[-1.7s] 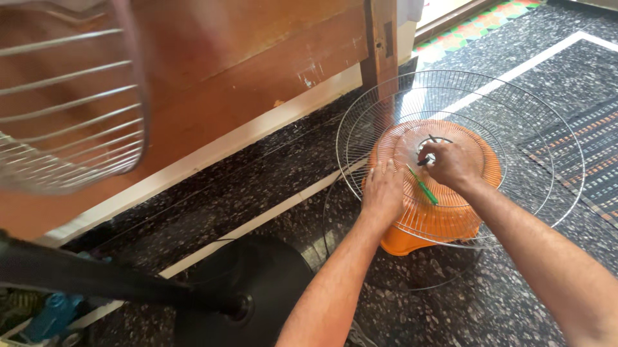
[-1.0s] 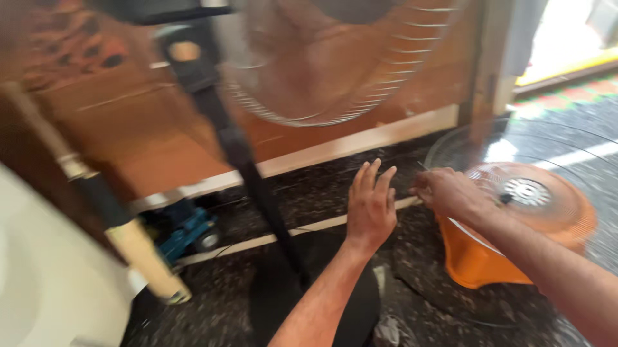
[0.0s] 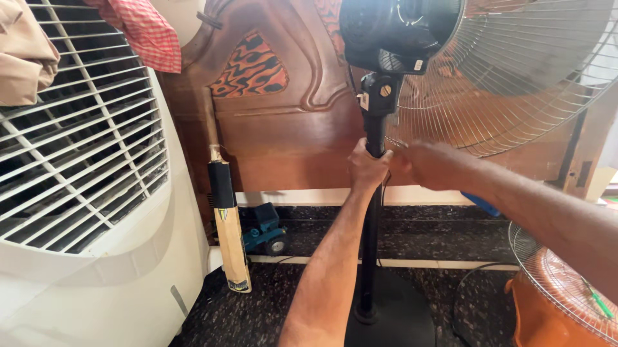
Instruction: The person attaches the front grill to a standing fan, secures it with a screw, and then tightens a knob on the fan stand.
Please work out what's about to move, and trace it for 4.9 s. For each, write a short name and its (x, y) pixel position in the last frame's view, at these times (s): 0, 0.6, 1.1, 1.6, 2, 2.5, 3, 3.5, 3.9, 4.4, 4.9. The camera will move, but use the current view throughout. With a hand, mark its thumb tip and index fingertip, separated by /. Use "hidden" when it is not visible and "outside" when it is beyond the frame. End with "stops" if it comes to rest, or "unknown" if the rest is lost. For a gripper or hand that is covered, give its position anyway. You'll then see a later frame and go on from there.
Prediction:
blue-handled screwdriver: (454, 187) (411, 234) (424, 212) (441, 182) (461, 147) (409, 112) (394, 140) (406, 120) (444, 109) (443, 98) (439, 90)
brass slotted screw: (385, 91) (385, 91) (385, 91) (385, 91) (385, 91) (385, 91) (385, 91) (385, 91) (385, 91) (392, 80) (394, 78)
left hand: (391, 151)/(376, 145) (394, 138)/(380, 131) (390, 137)/(375, 131) (396, 139)/(381, 131) (398, 139)/(384, 131) (403, 137)/(385, 131) (401, 134)/(383, 131) (398, 140)/(382, 133) stops
right hand: (411, 173)/(401, 165) (368, 207)/(381, 186) (370, 207)/(378, 189) (402, 194)/(399, 169) (413, 104)/(393, 91) (416, 45)/(397, 50) (403, 94)/(392, 85) (405, 135)/(407, 102) (442, 119)/(432, 94) (447, 111)/(431, 87) (450, 94)/(424, 80)

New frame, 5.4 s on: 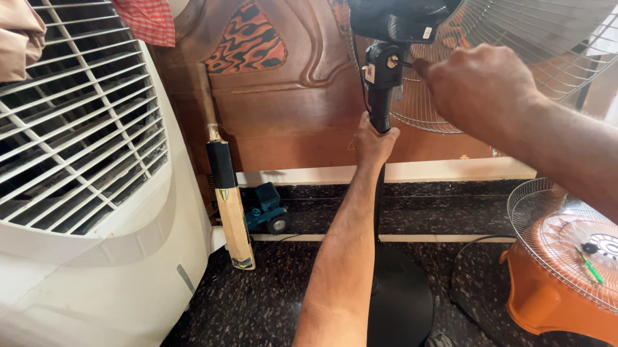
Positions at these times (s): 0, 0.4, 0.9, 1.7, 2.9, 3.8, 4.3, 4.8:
right hand: (438, 76)/(421, 61) (441, 86)/(419, 57) (448, 89)/(417, 55) (447, 79)/(439, 63) (450, 88)/(428, 72) (459, 86)/(418, 55) (452, 83)/(420, 57) (433, 79)/(439, 82)

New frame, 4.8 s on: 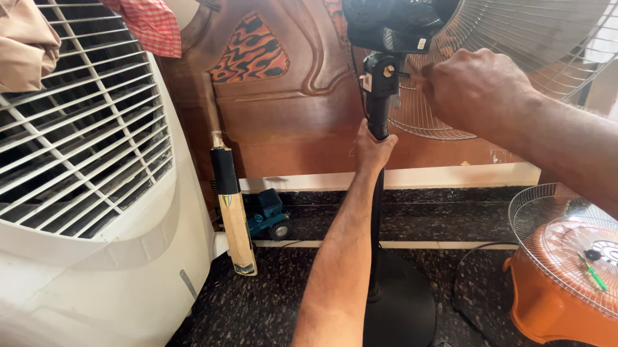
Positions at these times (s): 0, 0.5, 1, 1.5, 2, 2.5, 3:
right hand: (429, 86)/(436, 89) (442, 91)/(442, 80) (435, 103)/(436, 90) (427, 85)/(421, 81) (435, 85)/(448, 85) (448, 90)/(452, 82) (437, 81)/(448, 91)

